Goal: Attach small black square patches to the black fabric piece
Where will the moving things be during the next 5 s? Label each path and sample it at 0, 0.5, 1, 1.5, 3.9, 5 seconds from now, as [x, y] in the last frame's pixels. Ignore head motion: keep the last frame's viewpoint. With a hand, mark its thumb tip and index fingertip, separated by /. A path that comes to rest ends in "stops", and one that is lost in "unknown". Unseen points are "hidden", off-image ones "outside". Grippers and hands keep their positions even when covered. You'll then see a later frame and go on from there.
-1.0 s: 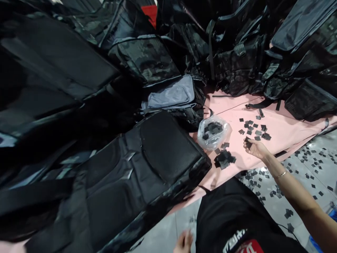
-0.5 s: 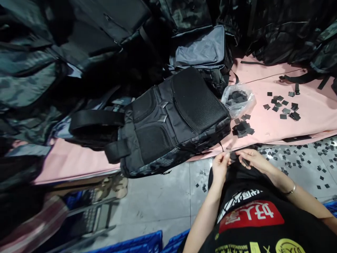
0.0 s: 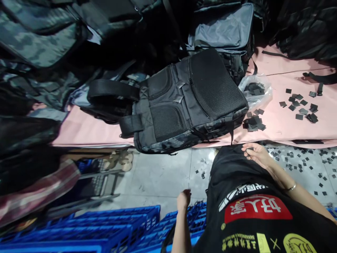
small black square patches: [245, 151] [246, 152] [251, 153] [248, 153] hidden [248, 165]
left hand: [199, 176]/[197, 174] [231, 158]/[232, 164] [203, 174]/[201, 171] [228, 160]/[230, 158] [194, 195]/[190, 185] [250, 167]/[245, 167]
right hand: [247, 152]/[244, 147] [246, 151]/[244, 150] [248, 150]/[250, 155] [250, 147]/[245, 152] unknown

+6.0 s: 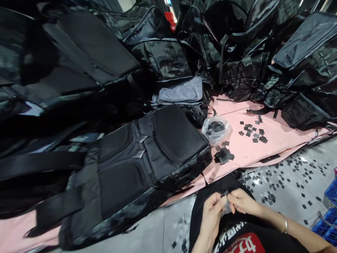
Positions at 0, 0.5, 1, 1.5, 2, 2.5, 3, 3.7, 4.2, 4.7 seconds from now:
left hand: [225, 198]/[222, 206] [228, 195]/[222, 204] [227, 199]/[226, 203] [225, 202]/[225, 206] [225, 207]/[224, 209] [224, 206]/[224, 212] [220, 201]/[221, 199] [221, 201]/[221, 202] [223, 201]/[220, 207] [222, 202]/[221, 205]
right hand: [226, 196]/[233, 214] [228, 200]/[227, 200] [228, 200]/[228, 204] [227, 202]/[230, 210] [226, 201]/[230, 211] [227, 203]/[232, 212] [225, 196]/[230, 203] [221, 204]/[226, 206] [222, 203]/[224, 211] [222, 205]/[226, 214]

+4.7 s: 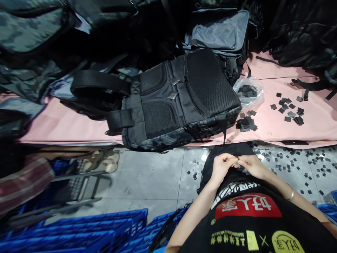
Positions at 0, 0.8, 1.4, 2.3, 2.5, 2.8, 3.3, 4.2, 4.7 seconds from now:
small black square patches: [237, 163] [238, 166] [237, 160] [238, 154] [237, 153] [235, 152] [239, 148] [255, 143] [269, 144]
left hand: [238, 159]/[237, 161] [239, 164]/[237, 164] [235, 162]/[238, 163] [235, 158]/[234, 159] [234, 156]/[232, 158] [236, 157]/[234, 158] [231, 150]/[233, 154] [253, 153]/[250, 157] [244, 125]/[245, 126]
right hand: [238, 161]/[238, 168] [239, 164]/[243, 172] [238, 159]/[236, 159] [241, 155]/[239, 157] [241, 153]/[240, 155] [238, 152]/[235, 153] [246, 144]/[245, 148] [260, 140]/[257, 146] [270, 144]/[269, 152]

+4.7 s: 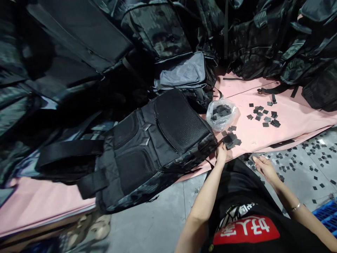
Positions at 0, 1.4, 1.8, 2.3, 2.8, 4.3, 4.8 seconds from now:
small black square patches: [254, 157] [235, 179] [235, 183] [229, 176] [230, 180] [226, 183] [226, 181]
left hand: [227, 143]/[228, 144] [233, 182]/[232, 182] [232, 183]/[230, 185] [227, 181]/[227, 183] [228, 183]/[228, 183] [226, 185]/[224, 190] [225, 187]/[226, 190]
right hand: [254, 158]/[257, 165] [235, 178]/[241, 187] [233, 181]/[241, 190] [231, 182]/[235, 184] [232, 181]/[234, 183] [229, 185]/[226, 182] [230, 185]/[227, 185]

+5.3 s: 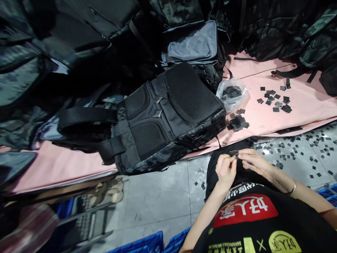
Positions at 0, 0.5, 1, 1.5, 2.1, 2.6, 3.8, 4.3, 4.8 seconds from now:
small black square patches: [235, 154] [237, 153] [236, 151] [235, 150] [236, 151] [232, 150] [240, 153] [238, 148] [247, 143]
left hand: [234, 160]/[236, 159] [234, 157]/[235, 152] [234, 158]/[238, 156] [232, 155]/[235, 157] [232, 156]/[235, 160] unknown
right hand: [238, 156]/[235, 157] [239, 153]/[235, 149] [240, 155]/[236, 148] [238, 151]/[236, 146] [239, 150]/[236, 150] [236, 150]/[234, 149] [241, 151]/[237, 151] [241, 143]/[241, 148] [246, 143]/[246, 144]

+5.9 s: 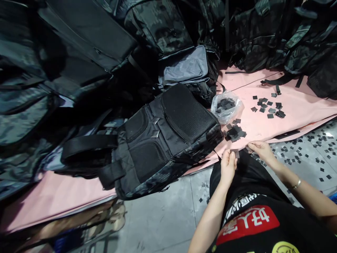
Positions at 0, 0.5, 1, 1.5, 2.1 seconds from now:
small black square patches: [249, 148] [256, 144] [250, 148] [248, 158] [245, 160]
left hand: [235, 153]/[235, 155] [237, 134]/[237, 140] unknown
right hand: [249, 144]/[248, 146] [257, 141]/[254, 145] [253, 153]/[251, 143] [249, 157]/[245, 153] [242, 159]/[245, 163]

